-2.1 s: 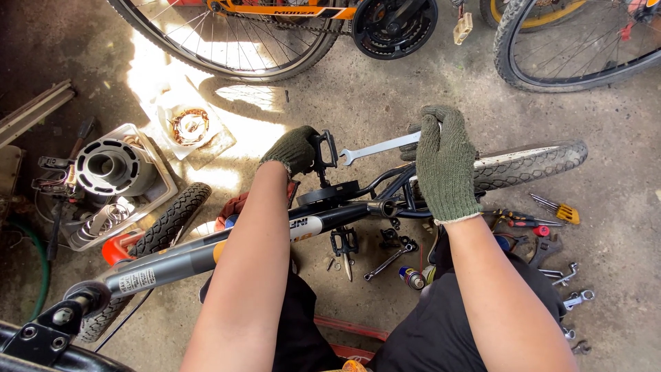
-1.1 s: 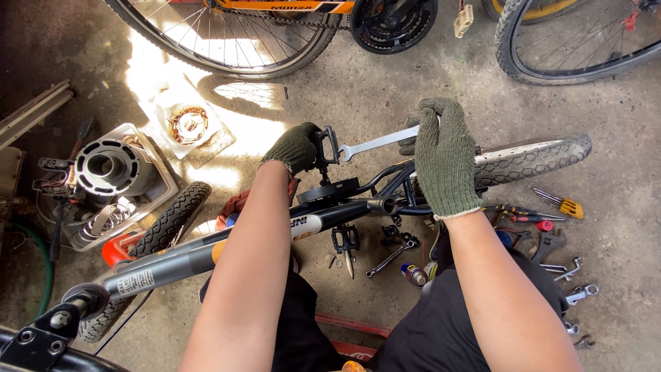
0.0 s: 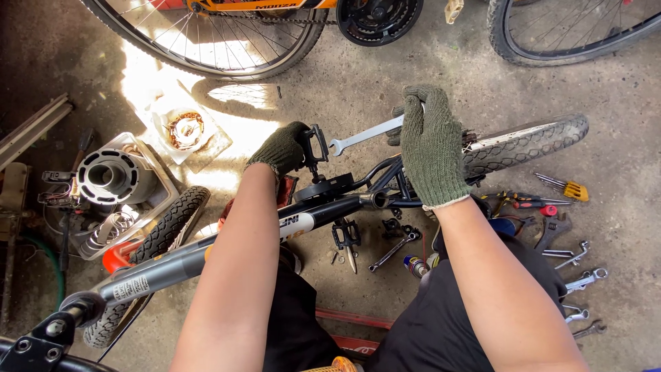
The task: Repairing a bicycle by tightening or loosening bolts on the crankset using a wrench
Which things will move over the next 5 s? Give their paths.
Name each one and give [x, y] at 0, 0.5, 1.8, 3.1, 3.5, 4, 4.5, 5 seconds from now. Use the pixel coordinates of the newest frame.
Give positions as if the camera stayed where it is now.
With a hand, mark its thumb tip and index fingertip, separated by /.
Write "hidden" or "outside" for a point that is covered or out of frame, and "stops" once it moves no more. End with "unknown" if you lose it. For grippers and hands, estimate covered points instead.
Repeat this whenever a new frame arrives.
silver combination wrench: [374, 131] [376, 131] [360, 143] [352, 155] [353, 159] [350, 159] [321, 167] [341, 158]
left hand: [307, 158]/[311, 141] [307, 164]/[312, 142] [305, 168]/[310, 141] [306, 171]/[312, 152] [306, 169]/[312, 151] [305, 168]/[310, 151] [306, 152]/[309, 144] [305, 161]/[315, 151]
right hand: [404, 102]/[405, 94] [398, 97]/[408, 82] [380, 139]/[384, 122] [377, 147]/[382, 142] [377, 153]/[388, 145] [378, 156]/[385, 143] [334, 167]/[324, 167] [355, 160]/[349, 150]

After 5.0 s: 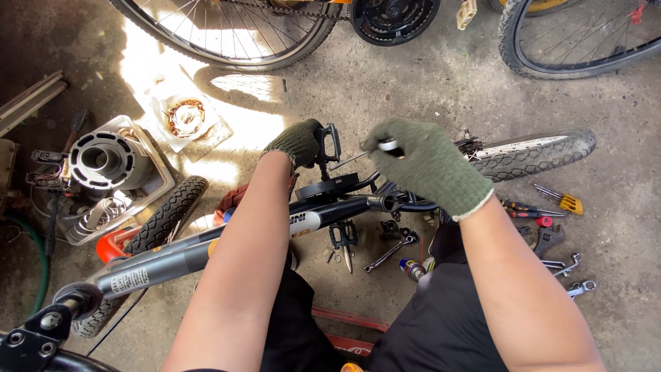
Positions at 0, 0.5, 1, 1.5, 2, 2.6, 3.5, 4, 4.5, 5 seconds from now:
silver combination wrench: [362, 155] [345, 158] [291, 202] [359, 157] [364, 160] [359, 155] [348, 166] [349, 169] [349, 172] [350, 175]
black bicycle pedal: [325, 145] [325, 144] [322, 144] [324, 144] [322, 143] [323, 142] [323, 147] [329, 157] [329, 160] [325, 155]
left hand: [314, 156]/[324, 146] [316, 155]/[324, 144] [317, 150]/[332, 135] [316, 151]/[331, 136] [317, 151]/[328, 136] [320, 155]/[330, 138] [317, 158]/[320, 142] [325, 168]/[327, 152] [326, 164]/[325, 151] [323, 170]/[320, 172]
right hand: [375, 158]/[370, 148] [355, 158]/[352, 149] [298, 205]/[283, 198] [378, 160]/[373, 150] [394, 158]/[394, 157] [384, 150]/[383, 150] [357, 166]/[359, 163] [346, 171]/[356, 170] [348, 172]/[362, 170] [351, 180]/[371, 176]

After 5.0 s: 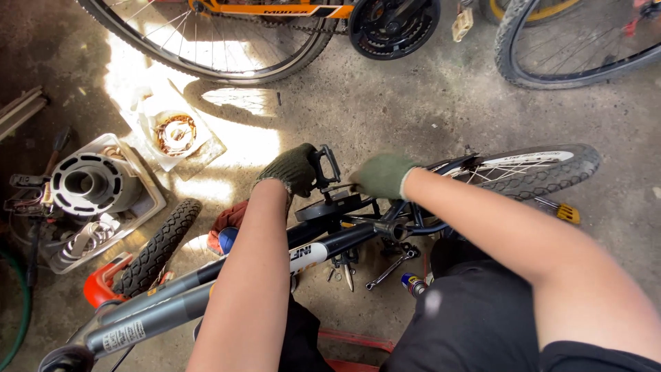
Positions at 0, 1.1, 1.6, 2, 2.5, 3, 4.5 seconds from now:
left hand: [321, 183]/[318, 184] [324, 167]/[323, 156] [319, 167]/[321, 155] [322, 158]/[323, 155] [322, 156]/[324, 154] [323, 161]/[324, 154] [331, 168]/[327, 163]
right hand: [349, 190]/[370, 185] [364, 198]/[364, 207] [372, 189]/[376, 183] [363, 198]/[364, 195] [360, 202]/[354, 185] [355, 183]/[346, 164] [396, 205]/[389, 186]

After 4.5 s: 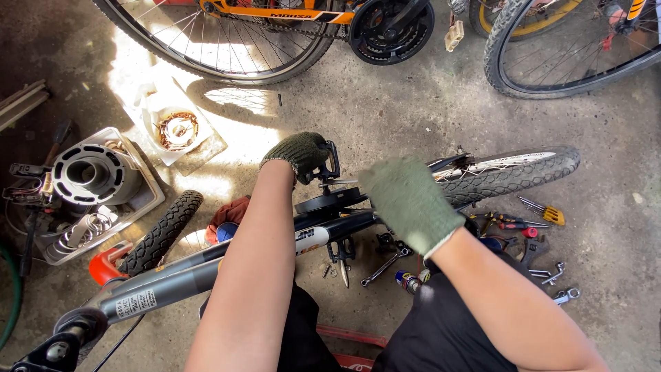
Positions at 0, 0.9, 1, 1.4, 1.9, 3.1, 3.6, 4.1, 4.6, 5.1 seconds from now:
silver combination wrench: [353, 182] [369, 189] [367, 192] [384, 175] [361, 169] hidden hidden [352, 185] [347, 175] hidden
left hand: [332, 163]/[328, 159] [341, 168]/[326, 155] [339, 168]/[325, 155] [335, 166]/[324, 154] [332, 164]/[325, 153] [331, 165]/[315, 156] [336, 159]/[316, 151] [337, 174]/[326, 162] [329, 176]/[316, 173] [330, 170]/[317, 161]
right hand: [392, 196]/[386, 179] [395, 186]/[390, 177] [392, 182]/[388, 178] [406, 158]/[407, 165] [384, 158]/[377, 162] [346, 173]/[350, 172] [347, 176]/[358, 173] [359, 186]/[373, 182] [371, 168]/[380, 168] [343, 183]/[350, 186]

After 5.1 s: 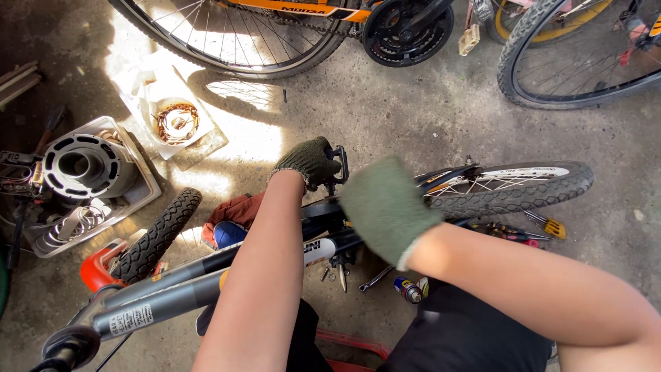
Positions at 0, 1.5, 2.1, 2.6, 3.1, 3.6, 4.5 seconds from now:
silver combination wrench: hidden [387, 188] [389, 185] [366, 190] [364, 172] [367, 174] [372, 178]
right hand: [362, 192]/[369, 195] [404, 201]/[411, 195] [404, 192]/[409, 191] [387, 194]/[390, 198] [387, 165]/[391, 175] [395, 170]/[400, 172] [405, 187]/[406, 185]

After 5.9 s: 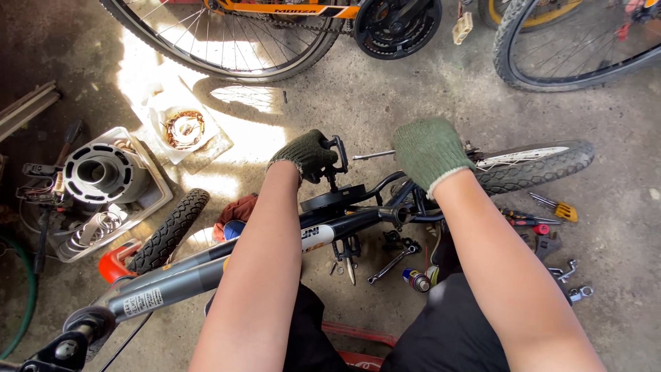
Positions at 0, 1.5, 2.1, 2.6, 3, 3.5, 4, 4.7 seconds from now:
silver combination wrench: [388, 153] [317, 203] [317, 206] [371, 165] [372, 168] [360, 168] [401, 153] [381, 118]
left hand: [341, 167]/[328, 160] [339, 148]/[330, 150] [342, 152]/[333, 151] [341, 152]/[333, 153] [337, 151]/[329, 151] [338, 158]/[333, 149] [341, 147]/[333, 146] [338, 149]/[331, 146]
right hand: [399, 152]/[407, 154] [309, 228]/[305, 229] [319, 206]/[315, 204] [390, 165]/[383, 157] [401, 164]/[409, 164] [390, 158]/[394, 160] [434, 149]/[437, 149] [410, 138]/[408, 131]

